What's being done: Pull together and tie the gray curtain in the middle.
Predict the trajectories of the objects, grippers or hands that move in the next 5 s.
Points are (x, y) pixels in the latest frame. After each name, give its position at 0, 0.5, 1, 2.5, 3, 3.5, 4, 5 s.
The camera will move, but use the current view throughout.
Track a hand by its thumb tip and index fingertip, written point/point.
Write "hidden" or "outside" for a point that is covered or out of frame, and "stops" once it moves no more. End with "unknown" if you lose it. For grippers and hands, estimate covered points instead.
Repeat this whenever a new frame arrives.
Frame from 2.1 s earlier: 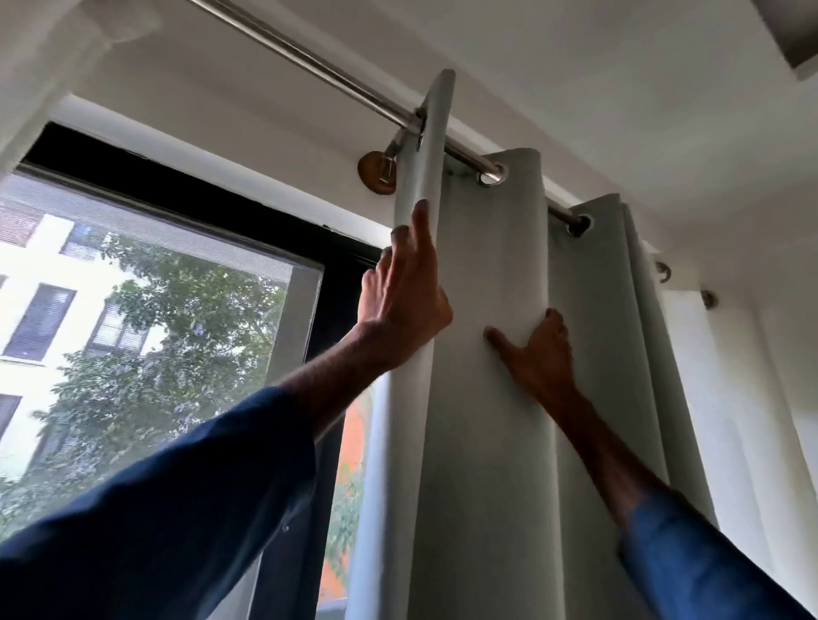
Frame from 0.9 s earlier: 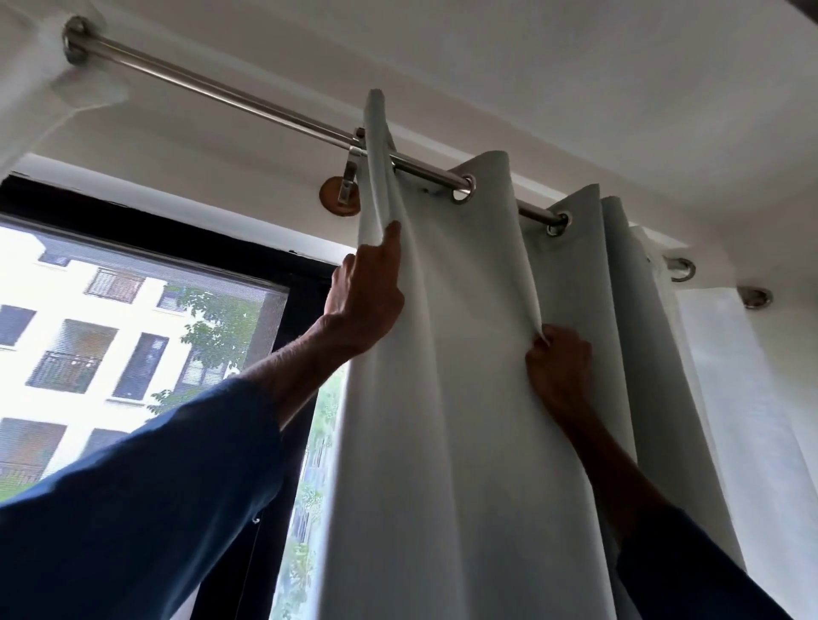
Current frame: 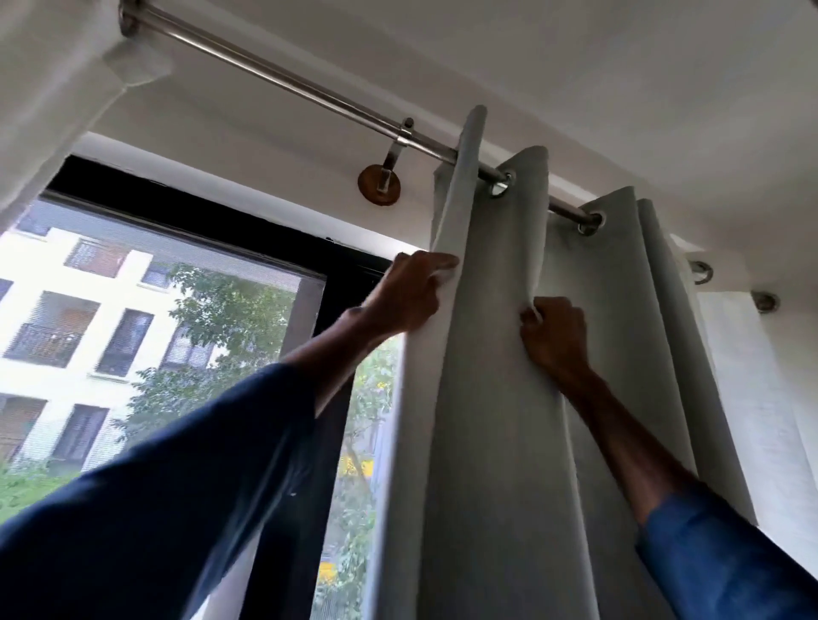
gray curtain: (543, 384) (521, 395) (557, 479) (546, 416) (537, 405) (499, 405) (513, 412) (526, 415)
left hand: (426, 282)/(451, 260) (395, 324)/(407, 305) (422, 433)/(445, 399) (429, 338)/(419, 346) (428, 306)/(428, 313) (432, 306)/(423, 309) (441, 343)/(455, 279) (455, 364)/(456, 366)
right hand: (526, 312)/(534, 335) (425, 296)/(427, 298) (490, 427)/(473, 395) (429, 404)/(435, 436) (565, 349)/(607, 375) (470, 336)/(474, 331) (479, 354)/(484, 357) (482, 406)/(459, 353)

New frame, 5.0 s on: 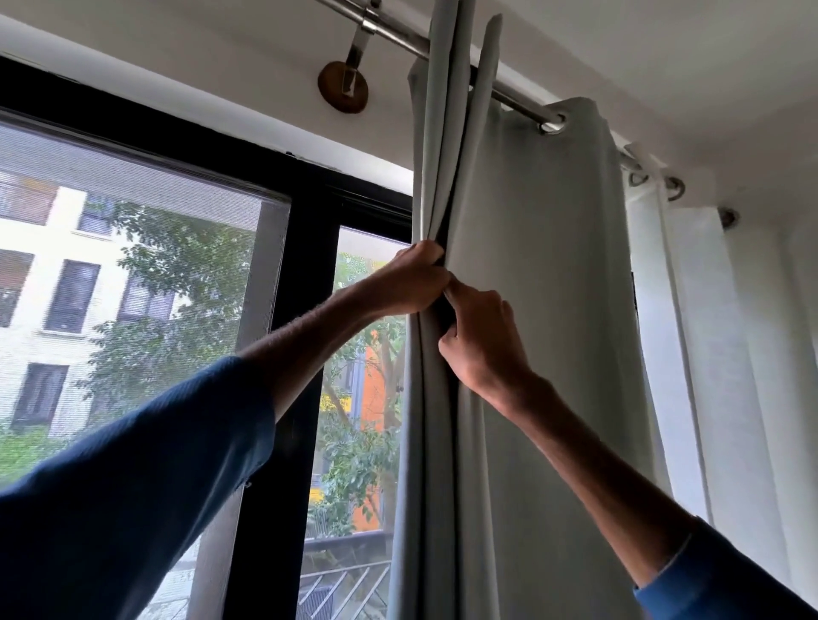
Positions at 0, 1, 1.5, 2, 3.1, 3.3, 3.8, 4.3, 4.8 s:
gray curtain: (511, 326) (518, 335) (503, 329) (453, 312) (486, 329) (477, 324) (476, 331) (486, 330) (490, 342)
left hand: (440, 278)/(440, 284) (429, 301)/(439, 281) (429, 297)/(438, 278) (435, 289)/(429, 266) (482, 276)/(457, 290) (468, 268)/(441, 291) (455, 287)/(435, 286) (502, 295)/(489, 283) (502, 298)/(504, 237)
right hand: (468, 320)/(443, 268) (555, 287)/(596, 296) (548, 286)/(544, 293) (459, 265)/(470, 285) (512, 309)/(506, 296) (535, 284)/(537, 303) (532, 324)/(539, 323) (509, 328)/(509, 310) (510, 345)/(507, 309)

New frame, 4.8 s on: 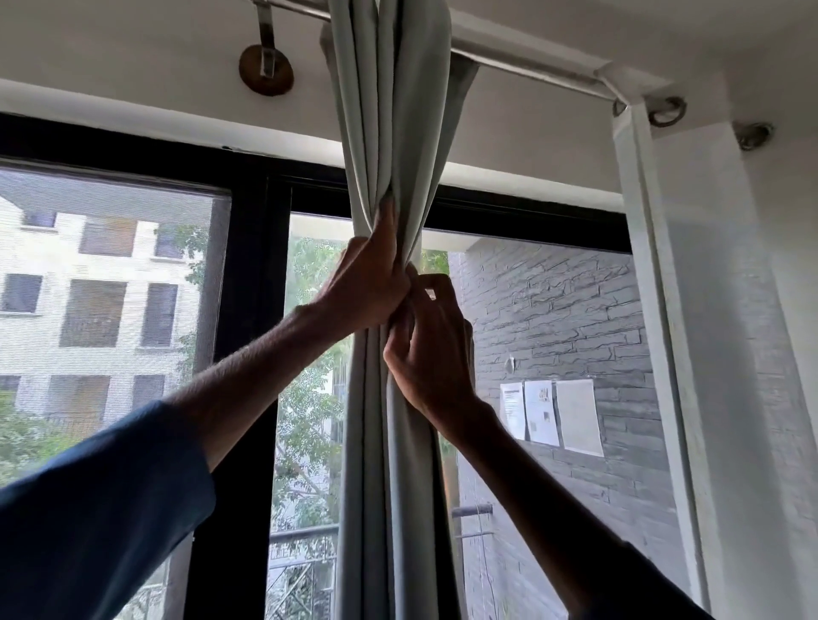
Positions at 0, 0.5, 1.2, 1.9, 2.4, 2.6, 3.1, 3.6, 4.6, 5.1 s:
gray curtain: (394, 307) (384, 333) (391, 547) outside outside outside outside outside outside outside
left hand: (403, 259)/(398, 192) (395, 295)/(381, 303) (389, 387)/(380, 402) outside outside outside outside outside outside outside
right hand: (409, 307)/(408, 269) (399, 342)/(391, 328) (408, 452)/(415, 444) outside outside outside outside outside outside outside

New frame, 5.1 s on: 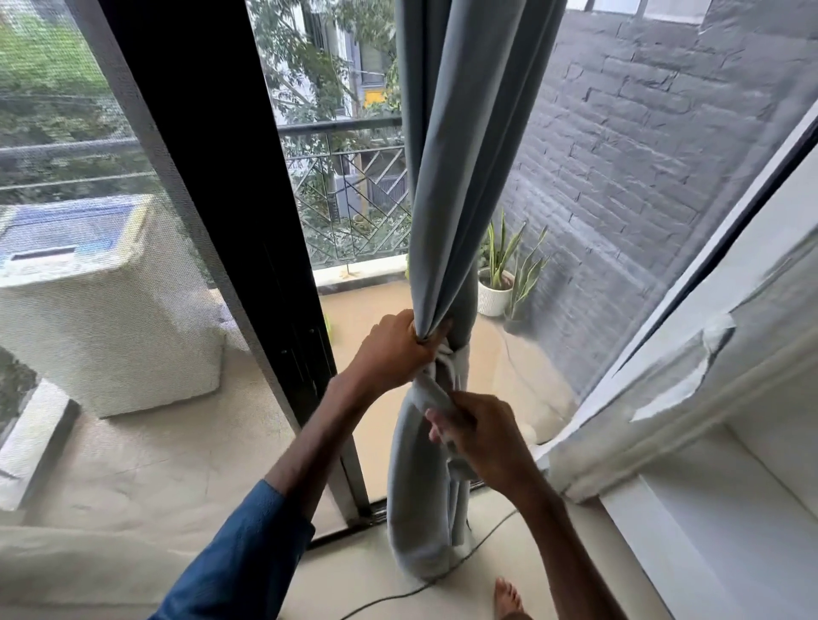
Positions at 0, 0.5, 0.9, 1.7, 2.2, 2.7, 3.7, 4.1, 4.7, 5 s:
gray curtain: (444, 288) (429, 286) (430, 291) (395, 290) (400, 293) (417, 308) (404, 322) stops
gray fabric tie strap: (437, 399) (452, 382) (438, 401) (402, 393) (405, 392) (425, 388) (420, 400) (424, 404) stops
left hand: (449, 321)/(422, 336) (431, 333)/(409, 345) (433, 331)/(406, 338) (409, 333)/(385, 325) (402, 333)/(383, 336) (418, 346)/(397, 348) (410, 340)/(387, 358) (416, 347)/(395, 362) stops
right hand: (431, 410)/(438, 429) (505, 383)/(497, 378) (472, 369)/(451, 340) (432, 340)/(407, 326) (421, 362)/(412, 354) (458, 393)/(456, 391) (423, 403)/(420, 397) (451, 411)/(437, 398) (441, 435)/(437, 433) (433, 432)/(433, 426)

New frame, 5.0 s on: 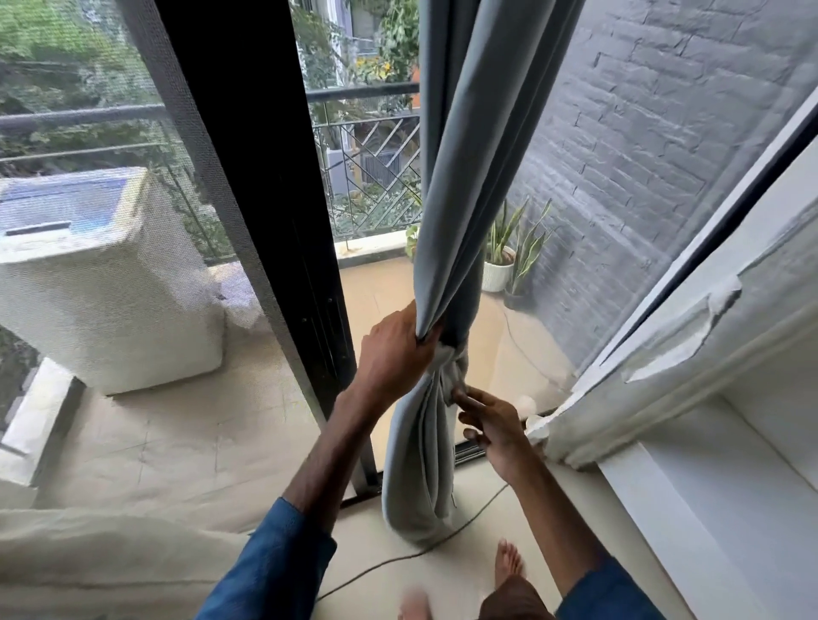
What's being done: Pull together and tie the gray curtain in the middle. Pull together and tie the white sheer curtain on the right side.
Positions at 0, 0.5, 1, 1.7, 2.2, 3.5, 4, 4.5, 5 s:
gray curtain: (447, 281) (455, 286) (493, 290) hidden hidden hidden hidden hidden hidden
left hand: (439, 315)/(425, 323) (461, 334)/(439, 330) (486, 349)/(453, 361) outside outside unknown
right hand: (453, 396)/(452, 392) (475, 396)/(473, 385) (541, 409)/(537, 396) outside outside unknown

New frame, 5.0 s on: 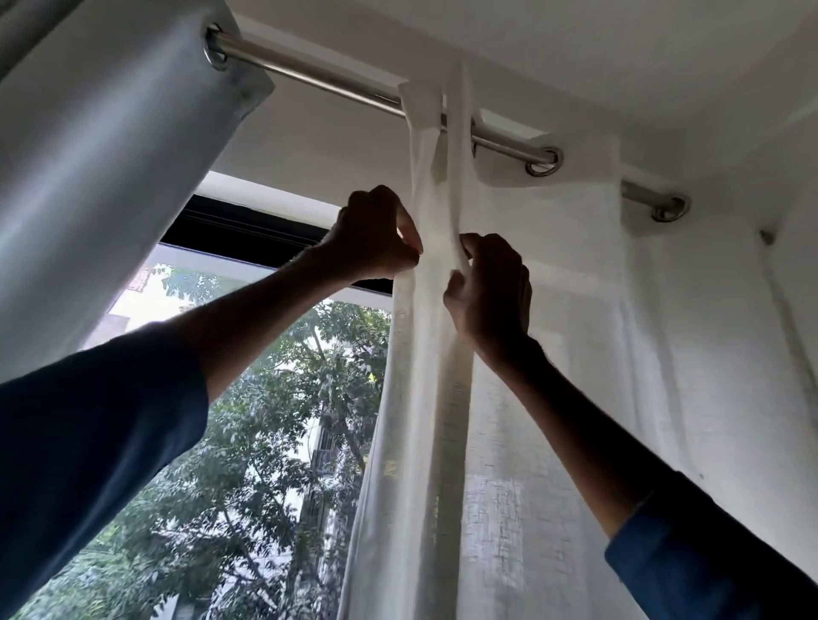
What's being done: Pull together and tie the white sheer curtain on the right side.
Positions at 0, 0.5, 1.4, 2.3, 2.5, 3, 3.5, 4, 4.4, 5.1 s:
white sheer curtain: (537, 371) (535, 378) (552, 388) (533, 390) (539, 403) (555, 406) (557, 407) (567, 410) (560, 402) (515, 407)
left hand: (400, 250)/(420, 251) (450, 250)/(418, 252) (413, 281)/(415, 229) (403, 303)/(424, 282) (417, 300)/(432, 279) (430, 333)/(441, 281) (477, 307)/(436, 320) (460, 306)/(446, 318) (458, 300)/(437, 304) (428, 300)/(434, 305)
right hand: (465, 275)/(462, 249) (422, 296)/(424, 284) (574, 326)/(589, 347) (452, 329)/(475, 344) (458, 338)/(481, 353) (445, 359)/(443, 364) (447, 371)/(438, 374) (590, 354)/(605, 329) (614, 369)/(630, 379) (462, 329)/(465, 352)

